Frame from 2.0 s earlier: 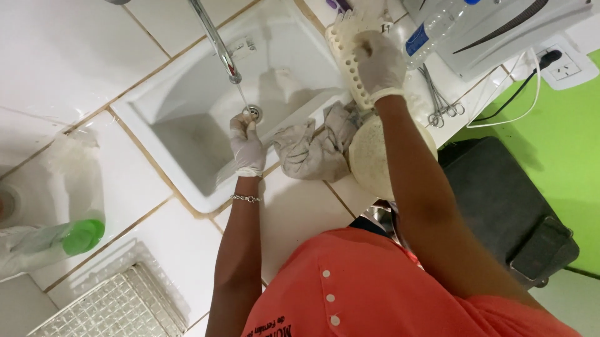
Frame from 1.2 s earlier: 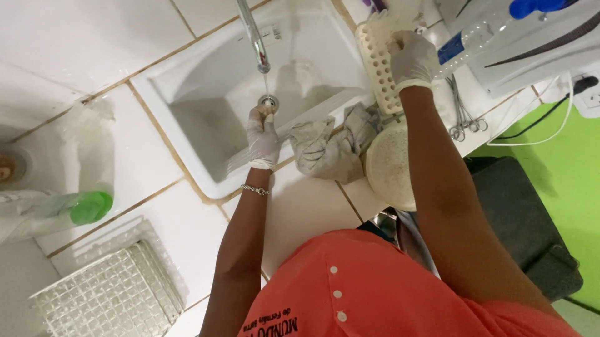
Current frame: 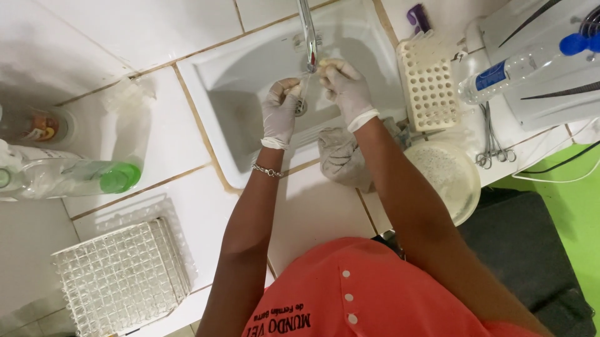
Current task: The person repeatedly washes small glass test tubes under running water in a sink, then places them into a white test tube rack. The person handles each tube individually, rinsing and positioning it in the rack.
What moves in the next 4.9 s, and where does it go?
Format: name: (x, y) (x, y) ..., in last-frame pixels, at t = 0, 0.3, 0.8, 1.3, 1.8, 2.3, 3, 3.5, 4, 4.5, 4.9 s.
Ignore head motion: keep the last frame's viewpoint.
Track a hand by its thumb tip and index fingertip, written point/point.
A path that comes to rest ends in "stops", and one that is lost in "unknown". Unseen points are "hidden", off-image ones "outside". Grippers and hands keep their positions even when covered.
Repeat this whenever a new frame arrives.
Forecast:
small clear glass test tube: (306, 81) (308, 83) (305, 86) (307, 86) (323, 93) (324, 96) (308, 90) (307, 80) (322, 87) (321, 88) (298, 79)
left hand: (299, 89)/(299, 82) (314, 78)/(308, 71) (308, 80)/(306, 75) (300, 96)/(302, 89) (316, 98)/(323, 92) (315, 104)/(323, 101) (305, 84)/(309, 76) (302, 76)/(303, 68) (316, 96)/(319, 87) (315, 100)/(317, 89) (287, 104)/(289, 102)
right hand: (326, 68)/(324, 64) (316, 85)/(314, 87) (309, 84)/(304, 87) (315, 78)/(312, 74) (330, 93)/(328, 81) (330, 90)/(321, 80) (315, 99)/(311, 93) (317, 77)/(317, 77) (323, 90)/(325, 64) (331, 86)/(329, 74) (313, 79)/(305, 78)

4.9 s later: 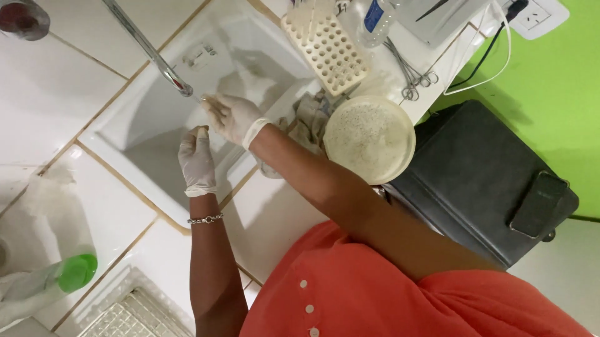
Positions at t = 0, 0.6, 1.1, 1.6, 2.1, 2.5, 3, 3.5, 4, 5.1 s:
small clear glass test tube: (203, 101) (204, 102) (203, 104) (217, 102) (233, 94) (242, 96) (374, 26) (360, 45) (359, 51) hidden
left hand: (204, 129)/(206, 126) (199, 136)/(203, 134) (198, 135)/(202, 133) (229, 109)/(220, 97) (235, 100)/(233, 96) (244, 101)/(245, 96) (236, 122)/(235, 118) (221, 132)/(221, 127) (213, 139)/(213, 134) (97, 189)/(95, 186)
right hand: (217, 94)/(210, 96) (212, 95)/(207, 99) (208, 93)/(209, 94) (220, 103)/(218, 98) (242, 90)/(225, 72) (245, 93)/(243, 91) (382, 25)/(376, 25) (365, 42)/(363, 44) (360, 49)/(365, 49) (228, 133)/(230, 129)

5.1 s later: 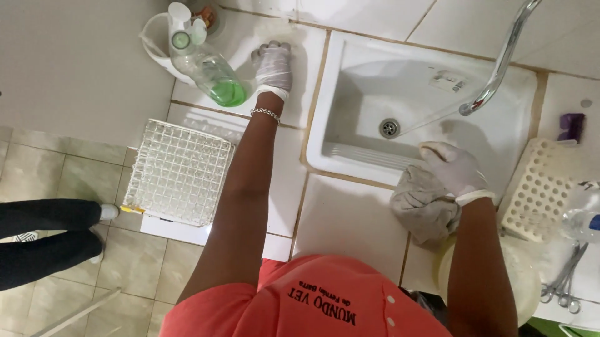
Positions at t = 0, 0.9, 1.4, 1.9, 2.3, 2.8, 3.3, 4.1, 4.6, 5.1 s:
small clear glass test tube: (274, 41) (411, 116) (440, 120) (438, 121) (434, 120) (436, 115) (436, 123) (438, 125) (436, 124) (443, 116)
left hand: (283, 59)/(285, 55) (404, 118)/(409, 114) (433, 123)/(440, 123) (440, 119)/(449, 110) (450, 119)/(455, 110) (415, 119)/(426, 110) (426, 128)/(430, 122) (439, 123)/(450, 108) (432, 119)/(457, 95) (422, 125)/(431, 115)
right hand: (424, 151)/(421, 148) (432, 129)/(434, 119) (450, 120)/(454, 113) (438, 133)/(435, 127) (436, 125)/(431, 125) (454, 119)/(459, 112) (452, 121)/(456, 113) (432, 137)/(436, 132) (430, 133)/(435, 127) (459, 123)/(465, 110)

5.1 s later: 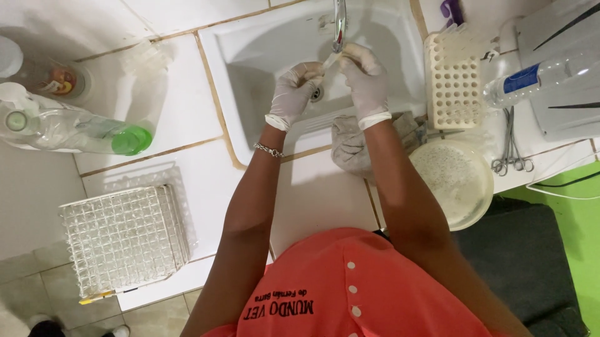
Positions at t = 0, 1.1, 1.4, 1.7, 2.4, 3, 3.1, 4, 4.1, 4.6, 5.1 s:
small clear glass test tube: (330, 62) (334, 65) (335, 67) (335, 68) (381, 91) (490, 53) (492, 51) hidden hidden hidden hidden
small clear glass test tube: hidden hidden hidden hidden hidden hidden hidden hidden hidden (142, 83) (165, 85)
left hand: (320, 79)/(323, 66) (321, 70)/(321, 58) (333, 64)/(334, 51) (323, 73)/(325, 62) (303, 93)/(303, 83) (262, 93)/(262, 87) (251, 92)/(251, 85) (181, 98)/(172, 85) (168, 94)/(158, 81) (169, 98)/(166, 91) (192, 94)/(185, 86)
right hand: (343, 62)/(343, 47) (352, 64)/(352, 62) (342, 77)/(344, 72) (345, 68)/(349, 59) (378, 97)/(385, 95) (493, 65)/(484, 60) (494, 65)/(489, 51) (482, 56)/(494, 46) (484, 45)/(491, 44) (385, 62)/(388, 57) (285, 91)/(283, 80)

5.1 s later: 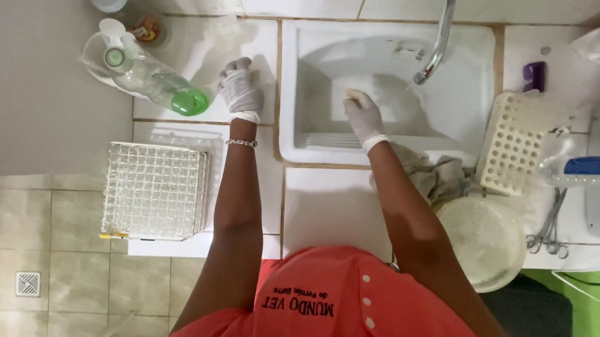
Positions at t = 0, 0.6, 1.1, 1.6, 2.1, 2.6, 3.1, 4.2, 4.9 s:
small clear glass test tube: (234, 60) (361, 88) (398, 88) (403, 91) (398, 92) (395, 87) (404, 97) (370, 105) (380, 101)
left hand: (255, 76)/(252, 67) (353, 92)/(360, 88) (388, 92)/(392, 94) (402, 83)/(405, 78) (402, 86)/(411, 78) (394, 85)/(406, 75) (399, 110)/(406, 99) (364, 110)/(365, 102) (384, 112)/(383, 91)
right hand: (346, 100)/(346, 89) (379, 82)/(380, 73) (404, 88)/(406, 86) (406, 102)/(416, 99) (401, 99)/(398, 95) (411, 93)/(403, 92) (417, 92)/(433, 75) (402, 95)/(395, 98) (385, 103)/(389, 102)

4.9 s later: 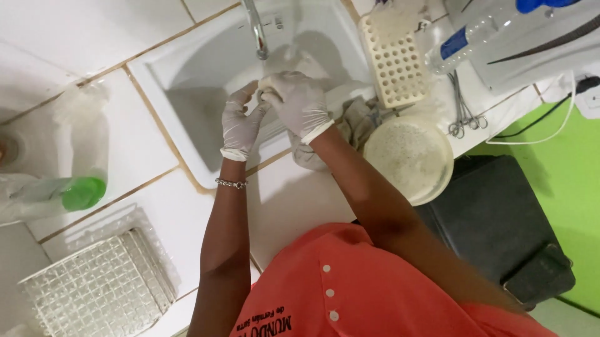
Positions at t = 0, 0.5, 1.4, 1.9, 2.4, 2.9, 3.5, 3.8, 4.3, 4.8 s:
small clear glass test tube: (258, 94) (280, 89) (326, 85) (438, 64) (434, 71) (439, 68) (424, 83) hidden hidden hidden
left hand: (269, 101)/(257, 83) (284, 93)/(281, 86) (273, 108)/(274, 100) (261, 103)/(263, 97) (264, 103)/(267, 99) (265, 98)/(265, 94) (258, 100)/(257, 92) (236, 107)/(239, 95) (158, 132)/(137, 117) (114, 92)/(60, 79)
right hand: (261, 94)/(266, 90) (280, 93)/(283, 86) (333, 76)/(333, 80) (446, 63)/(442, 63) (443, 64)/(440, 65) (453, 56)/(450, 56) (438, 73)/(435, 75) (444, 61)/(440, 61) (289, 102)/(280, 99) (279, 120)/(276, 120)

